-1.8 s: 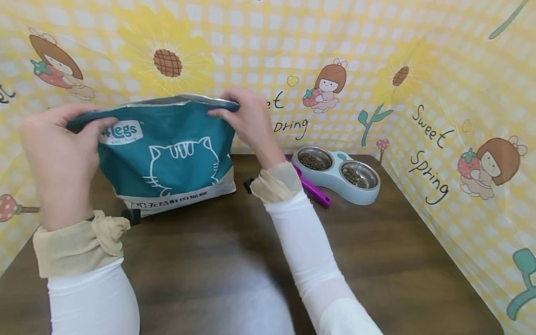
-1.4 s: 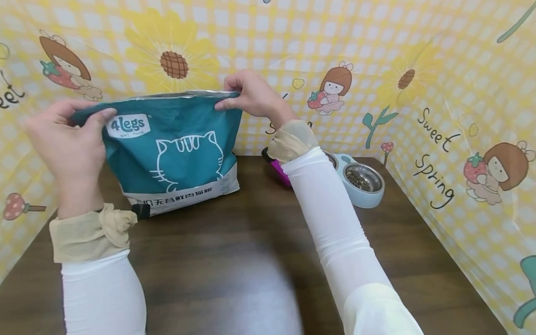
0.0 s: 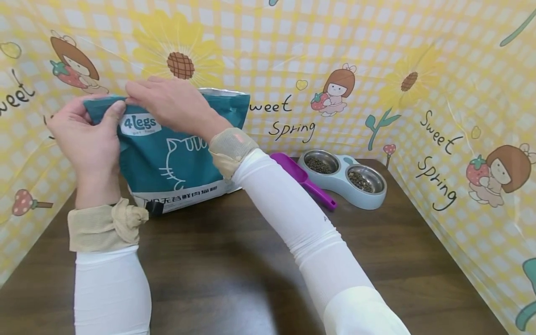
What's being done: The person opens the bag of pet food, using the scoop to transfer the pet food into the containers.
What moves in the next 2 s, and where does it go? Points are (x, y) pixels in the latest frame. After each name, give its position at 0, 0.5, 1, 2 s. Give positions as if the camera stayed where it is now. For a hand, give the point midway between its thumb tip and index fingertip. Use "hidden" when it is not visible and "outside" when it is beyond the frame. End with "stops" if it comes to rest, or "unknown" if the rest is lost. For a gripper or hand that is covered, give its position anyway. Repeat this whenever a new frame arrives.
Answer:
right hand: (128, 103) (132, 105) (146, 106) unknown

